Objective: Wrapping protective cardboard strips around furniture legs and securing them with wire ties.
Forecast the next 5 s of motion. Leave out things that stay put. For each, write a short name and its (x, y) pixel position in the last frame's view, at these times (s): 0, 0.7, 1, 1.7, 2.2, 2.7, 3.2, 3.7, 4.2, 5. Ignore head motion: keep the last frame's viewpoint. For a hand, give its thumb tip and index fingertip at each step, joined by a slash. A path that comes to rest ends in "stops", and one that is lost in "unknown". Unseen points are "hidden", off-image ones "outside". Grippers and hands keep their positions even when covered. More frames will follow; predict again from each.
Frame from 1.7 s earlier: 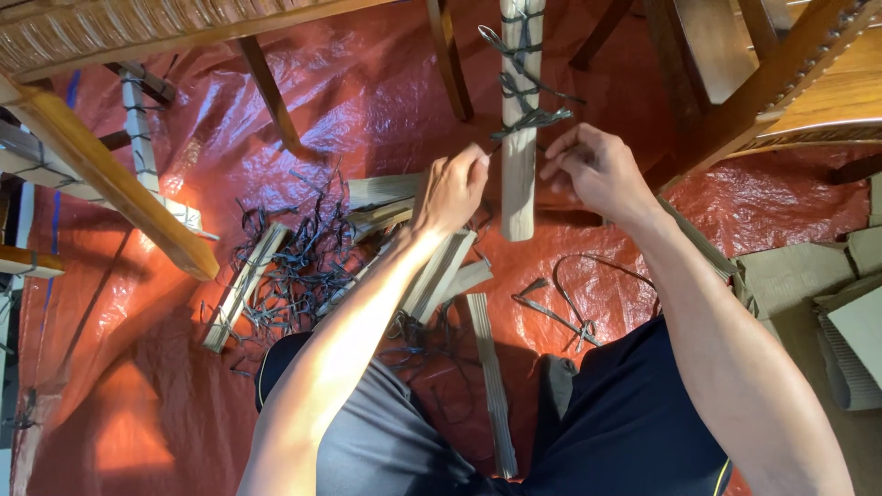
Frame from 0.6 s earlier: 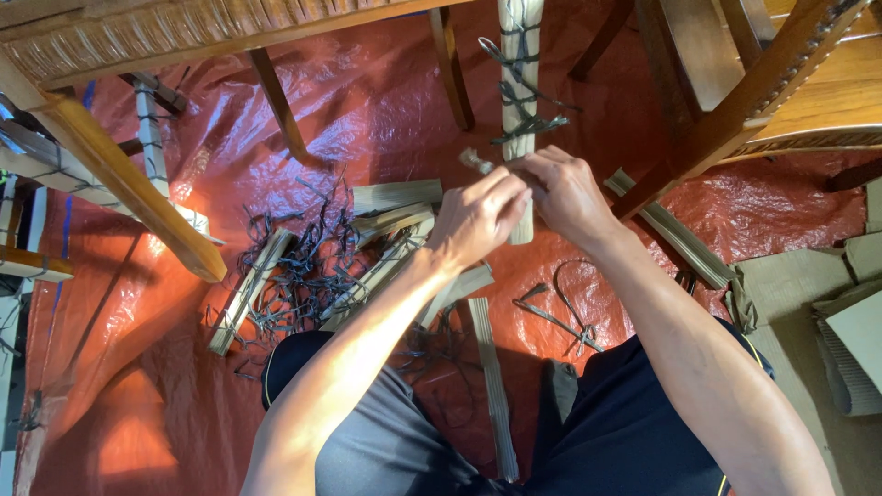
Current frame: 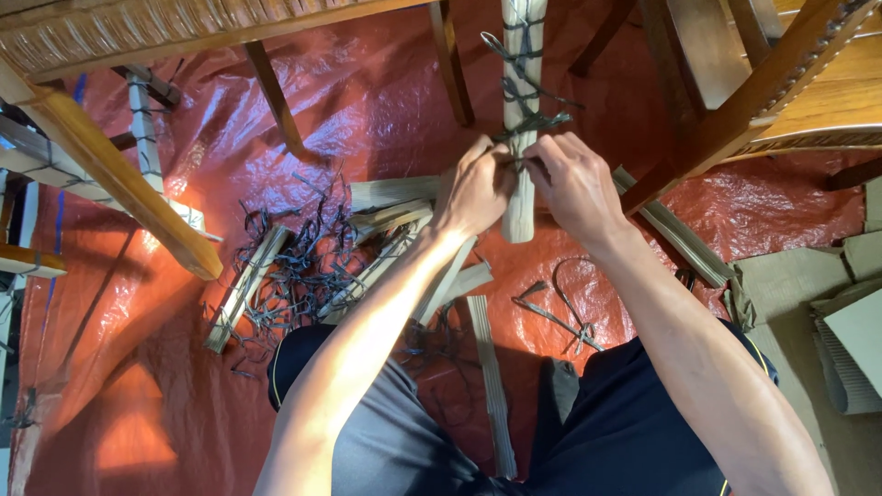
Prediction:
left hand: (505, 175)/(509, 172) (486, 159)/(487, 176) (473, 150)/(483, 149) (465, 150)/(476, 152) (498, 172)/(502, 171) (520, 168)/(518, 163) (508, 159)/(506, 150) (498, 169)/(506, 154) (502, 168)/(508, 157) (508, 174)/(506, 163)
right hand: (524, 170)/(529, 157) (529, 172)/(544, 163) (552, 167)/(558, 164) (547, 169)/(540, 171) (521, 153)/(528, 145) (522, 163)/(516, 139) (519, 164)/(513, 155) (519, 154)/(527, 152) (521, 155)/(530, 150) (521, 161)/(519, 158)

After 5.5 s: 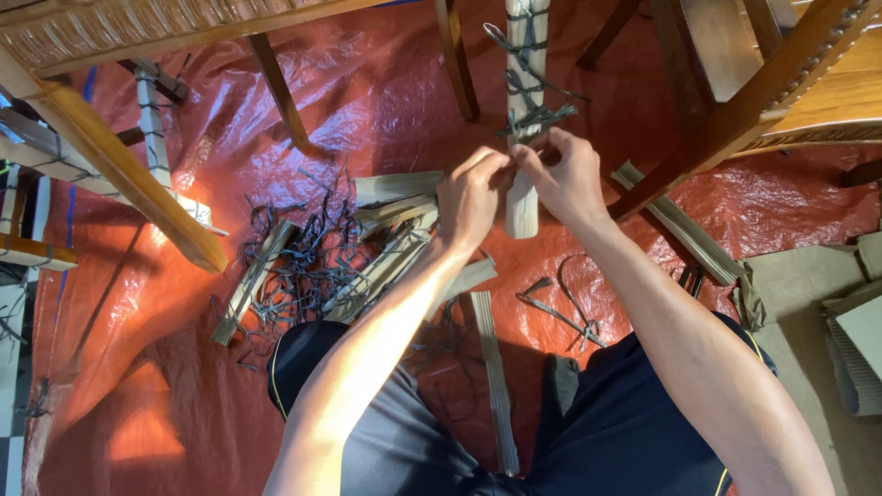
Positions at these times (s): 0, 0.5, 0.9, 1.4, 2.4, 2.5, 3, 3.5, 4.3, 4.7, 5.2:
dark plastic tie: hidden hidden hidden hidden (498, 133) (502, 146) (548, 169) (511, 174) (520, 191) (539, 181) (527, 185)
left hand: (490, 171)/(508, 162) (483, 162)/(497, 152) (454, 229)/(458, 221) (496, 255)/(502, 251) (488, 174)/(495, 167) (500, 168)/(505, 161) (502, 180)/(489, 151) (500, 181)/(496, 184) (523, 206)/(523, 208) (533, 176)/(528, 181) (519, 191)/(515, 200)
right hand: (516, 149)/(524, 155) (551, 139)/(559, 138) (567, 143)/(578, 141) (531, 138)/(541, 140) (498, 184)/(496, 174) (510, 181)/(505, 185) (565, 174)/(559, 161) (565, 176)/(570, 162) (534, 193)/(528, 176) (534, 206)/(525, 192) (535, 190)/(542, 179)

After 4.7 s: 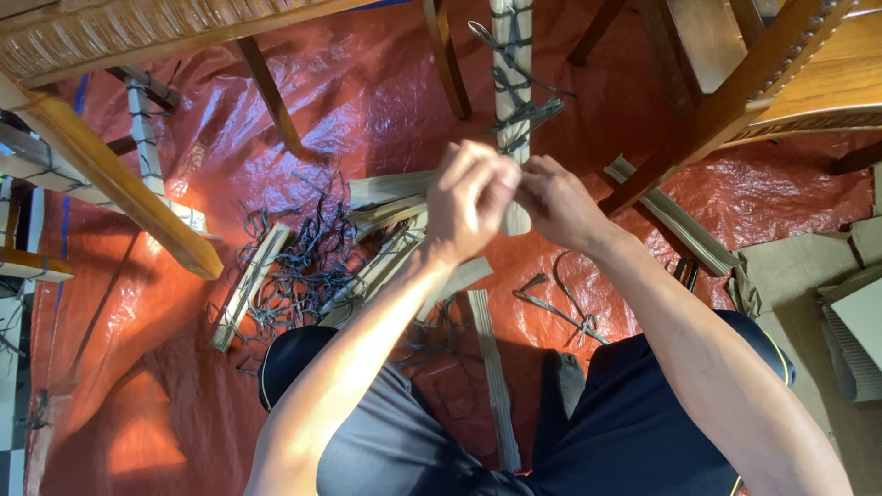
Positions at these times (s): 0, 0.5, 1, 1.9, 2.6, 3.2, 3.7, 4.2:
dark plastic tie: (521, 176) (511, 181) (507, 182) (508, 174) (505, 168) (513, 163) (512, 170) (506, 168)
left hand: (514, 170)/(509, 176) (504, 187)/(501, 196) (492, 187)/(499, 184) (457, 157)/(464, 160) (506, 188)/(508, 185) (497, 188)/(506, 164) (496, 190)/(503, 171) (490, 183)/(498, 167)
right hand: (518, 201)/(509, 188) (518, 186)/(525, 174) (517, 188)/(526, 180) (530, 183)/(538, 179) (513, 171)/(517, 160) (513, 173)/(508, 164) (518, 161)/(527, 160) (511, 182)/(510, 163)

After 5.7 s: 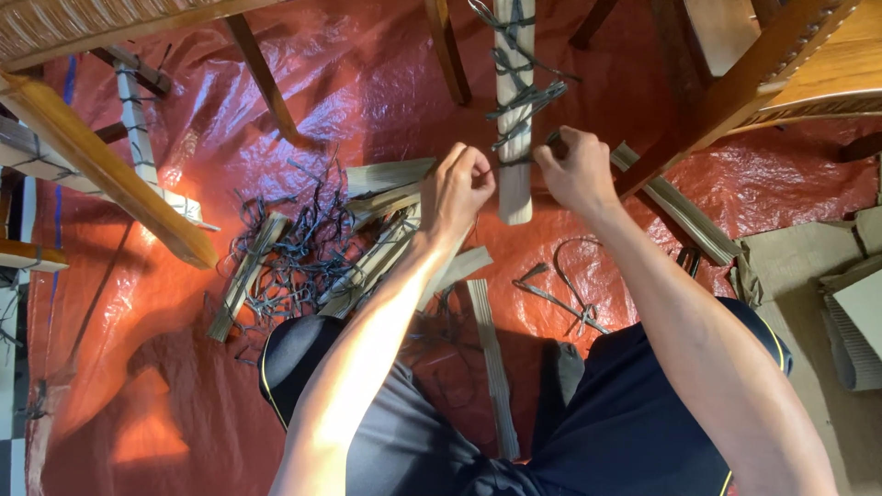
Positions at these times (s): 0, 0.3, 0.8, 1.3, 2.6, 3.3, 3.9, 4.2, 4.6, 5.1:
dark plastic tie: hidden hidden hidden hidden (562, 133) (501, 191) (522, 190) (509, 200) (519, 214) (515, 198)
left hand: (488, 176)/(484, 173) (468, 185)/(461, 161) (420, 245)/(423, 243) (412, 213)/(415, 222) (474, 169)/(478, 164) (483, 193)/(489, 192) (485, 211)/(494, 215) (484, 216)/(491, 216) (524, 216)/(523, 218) (503, 193)/(506, 207)
right hand: (542, 146)/(555, 150) (553, 146)/(577, 142) (534, 164)/(548, 158) (540, 161)/(550, 153) (639, 103)/(622, 108) (547, 198)/(545, 175) (537, 201)/(532, 190) (526, 208)/(521, 197) (525, 218)/(511, 197) (522, 210)/(520, 203)

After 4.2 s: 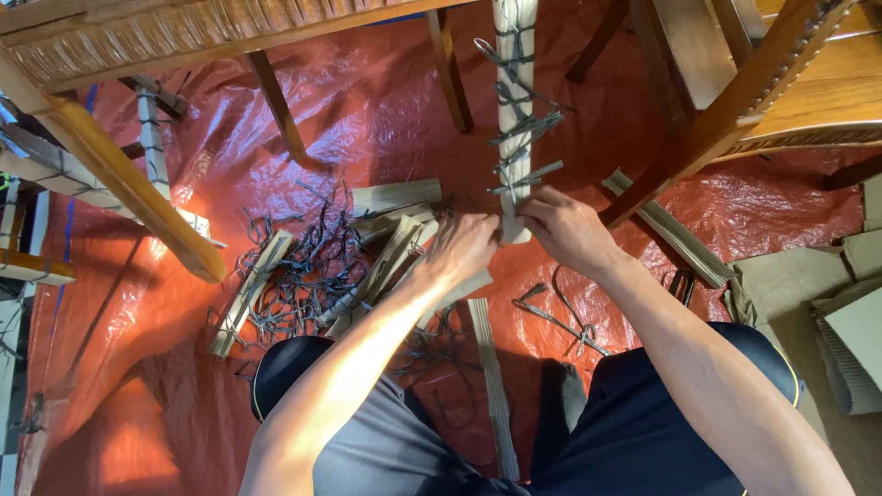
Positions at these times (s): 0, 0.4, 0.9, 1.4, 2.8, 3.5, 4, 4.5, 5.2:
dark plastic tie: (510, 216) (520, 229) (517, 214) (514, 209) (521, 204) (525, 206) (523, 203) (525, 199) (512, 201)
left hand: (486, 232)/(492, 232) (524, 231)/(523, 233) (505, 210)/(507, 223) (499, 203)/(500, 209) (509, 192)/(512, 196) (512, 212)/(518, 198) (506, 206)/(520, 189) (520, 209)/(520, 200) (506, 206)/(519, 201)
right hand: (526, 223)/(521, 213) (525, 233)/(512, 213) (522, 226)/(520, 219) (530, 224)/(535, 219) (524, 210)/(521, 199) (533, 207)/(536, 198) (530, 206)/(532, 197) (528, 200)/(539, 193) (528, 206)/(538, 204)

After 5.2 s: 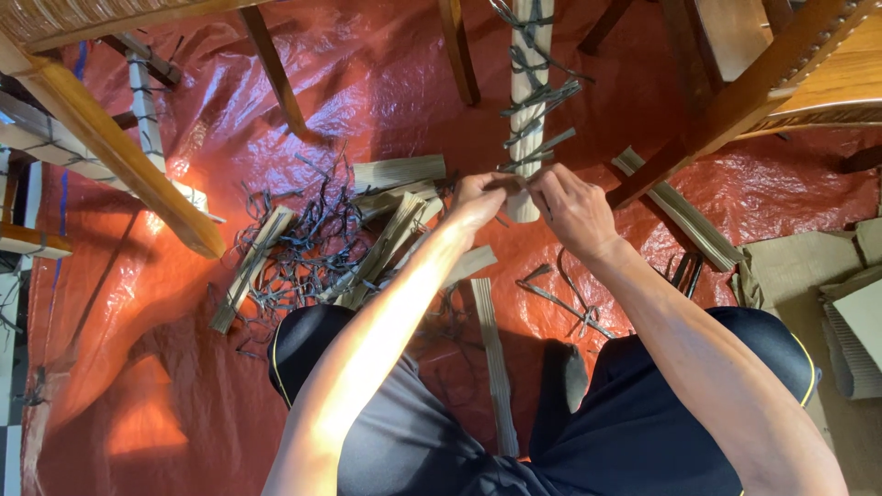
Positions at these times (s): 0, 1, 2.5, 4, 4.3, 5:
dark plastic tie: hidden hidden (441, 229) (486, 148) (600, 197) (537, 197)
left hand: (508, 188)/(522, 182) (491, 175)/(492, 174) (425, 233)/(425, 232) (453, 139)/(456, 116) (443, 146)/(447, 137) (488, 208)/(485, 200)
right hand: (532, 188)/(543, 186) (547, 210)/(557, 185) (512, 197)/(510, 183) (517, 158)/(514, 173) (642, 100)/(632, 102) (537, 198)/(524, 184)

